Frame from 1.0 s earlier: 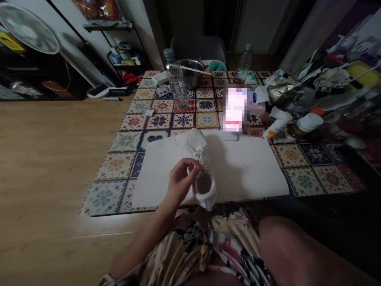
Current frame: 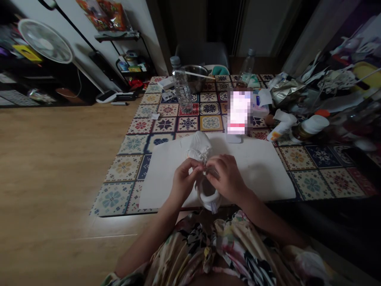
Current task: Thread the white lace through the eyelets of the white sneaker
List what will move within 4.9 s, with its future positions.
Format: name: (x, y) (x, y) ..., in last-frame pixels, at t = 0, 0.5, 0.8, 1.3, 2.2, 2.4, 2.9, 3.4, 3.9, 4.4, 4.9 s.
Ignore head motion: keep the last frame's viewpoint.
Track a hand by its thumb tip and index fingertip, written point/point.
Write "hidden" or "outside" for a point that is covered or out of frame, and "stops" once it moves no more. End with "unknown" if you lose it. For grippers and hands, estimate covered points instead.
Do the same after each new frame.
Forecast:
white shoelace: (204, 165) (205, 164) (205, 169) (206, 167) (209, 171) (208, 171) (200, 173) (202, 172) (203, 173) (201, 179) (203, 167)
left hand: (204, 166)/(201, 172) (206, 165)/(202, 172) (204, 164)/(201, 170) (201, 160)/(200, 164) (209, 179)/(208, 179) (210, 181)/(207, 182) (150, 182)/(161, 187) (120, 189)/(131, 195) (139, 204)/(141, 202) (195, 200)/(193, 195) (206, 171)/(199, 171)
right hand: (207, 172)/(204, 170) (208, 175)/(200, 173) (211, 176)/(208, 178) (216, 186)/(217, 190) (232, 162)/(232, 155) (218, 175)/(212, 176) (220, 172)/(220, 174) (250, 166)/(245, 165) (285, 194)/(285, 203) (222, 181)/(216, 176) (203, 175)/(199, 172)

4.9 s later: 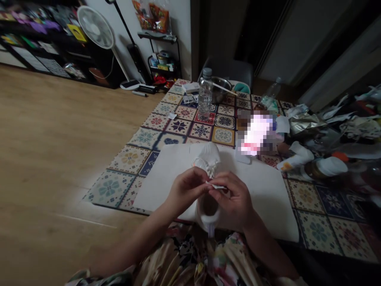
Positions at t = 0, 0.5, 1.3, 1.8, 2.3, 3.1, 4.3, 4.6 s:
white shoelace: (212, 183) (212, 183) (214, 191) (212, 192) (210, 193) (208, 191) (211, 184) (211, 186)
left hand: (215, 189)/(206, 185) (206, 179)/(208, 187) (212, 196)/(211, 195) (214, 201)/(208, 200) (215, 206)/(205, 199) (212, 198)/(206, 194) (202, 190)/(196, 193) (195, 193)/(191, 196)
right hand: (210, 191)/(207, 187) (216, 188)/(218, 190) (216, 198)/(216, 200) (218, 187)/(219, 181) (216, 192)/(217, 192) (215, 203)/(206, 204) (229, 190)/(226, 196) (230, 197)/(231, 200)

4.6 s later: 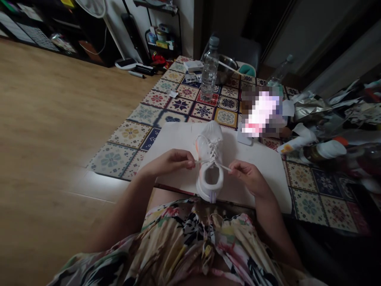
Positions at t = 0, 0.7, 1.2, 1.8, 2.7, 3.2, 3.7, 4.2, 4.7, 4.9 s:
white sneaker: (210, 160) (211, 155) (208, 143) (208, 146) stops
white shoelace: (213, 160) (216, 143) (212, 132) (210, 133) (210, 134) (208, 138) (208, 141) (212, 146) (208, 146) (208, 142)
left hand: (196, 165)/(192, 169) (216, 143)/(213, 149) (213, 136)/(211, 134) (215, 138)/(212, 132) (214, 136)/(207, 136) (212, 136)/(205, 135) (208, 131)/(202, 131) (208, 149)/(207, 144) (211, 151)/(205, 145) (212, 148)/(206, 146)
right hand: (230, 170)/(230, 174) (220, 143)/(218, 145) (213, 134)/(213, 133) (213, 135)/(214, 138) (210, 139)/(210, 140) (211, 140)/(209, 143) (208, 152)/(213, 152) (235, 158)/(232, 160) (214, 148)/(216, 149) (211, 146)/(213, 147)

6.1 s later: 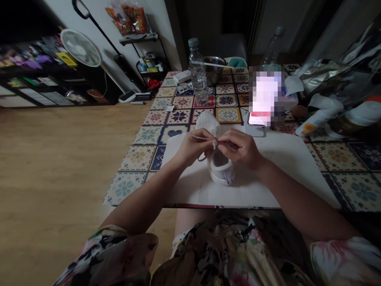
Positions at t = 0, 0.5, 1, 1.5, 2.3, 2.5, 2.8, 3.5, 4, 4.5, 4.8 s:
left hand: (221, 144)/(212, 143) (223, 145)/(212, 145) (219, 143)/(209, 142) (218, 140)/(210, 142) (200, 134)/(192, 136) (202, 141)/(197, 142) (204, 140)/(203, 136) (203, 148)/(199, 149) (210, 147)/(209, 147) (217, 146)/(216, 133) (219, 145)/(211, 140)
right hand: (218, 146)/(216, 147) (220, 144)/(217, 144) (217, 147)/(214, 144) (218, 145)/(214, 145) (238, 138)/(242, 137) (228, 147)/(236, 150) (230, 132)/(234, 149) (232, 144)/(232, 144) (220, 139)/(219, 135) (214, 141)/(218, 139) (215, 141)/(218, 140)

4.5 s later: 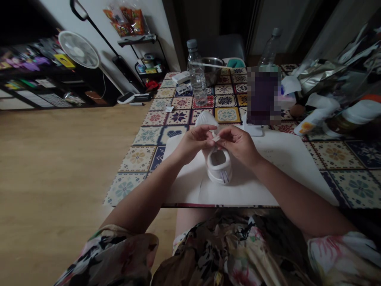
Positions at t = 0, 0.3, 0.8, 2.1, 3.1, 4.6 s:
white shoelace: (215, 138) (213, 139) (213, 138) (214, 143) (227, 141) (215, 143)
left hand: (217, 145)/(215, 133) (219, 144)/(211, 140) (219, 144)/(214, 138) (208, 133)/(203, 138) (215, 151)/(211, 147) (217, 146)/(218, 137)
right hand: (213, 140)/(218, 138) (214, 141)/(217, 140) (214, 141)/(215, 136) (219, 162)/(223, 162) (246, 131)/(234, 121) (222, 138)/(222, 138)

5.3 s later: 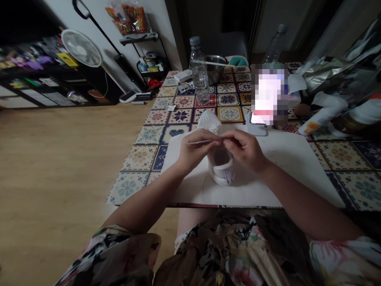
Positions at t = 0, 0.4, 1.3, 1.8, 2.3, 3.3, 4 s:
left hand: (222, 145)/(220, 143) (222, 143)/(218, 141) (201, 128)/(192, 132) (209, 142)/(203, 152) (206, 147)/(203, 148) (224, 146)/(216, 142) (223, 141)/(216, 141)
right hand: (222, 143)/(220, 143) (222, 145)/(221, 144) (250, 125)/(250, 127) (226, 144)/(236, 152) (237, 144)/(238, 146) (222, 133)/(224, 136) (218, 141)/(220, 145)

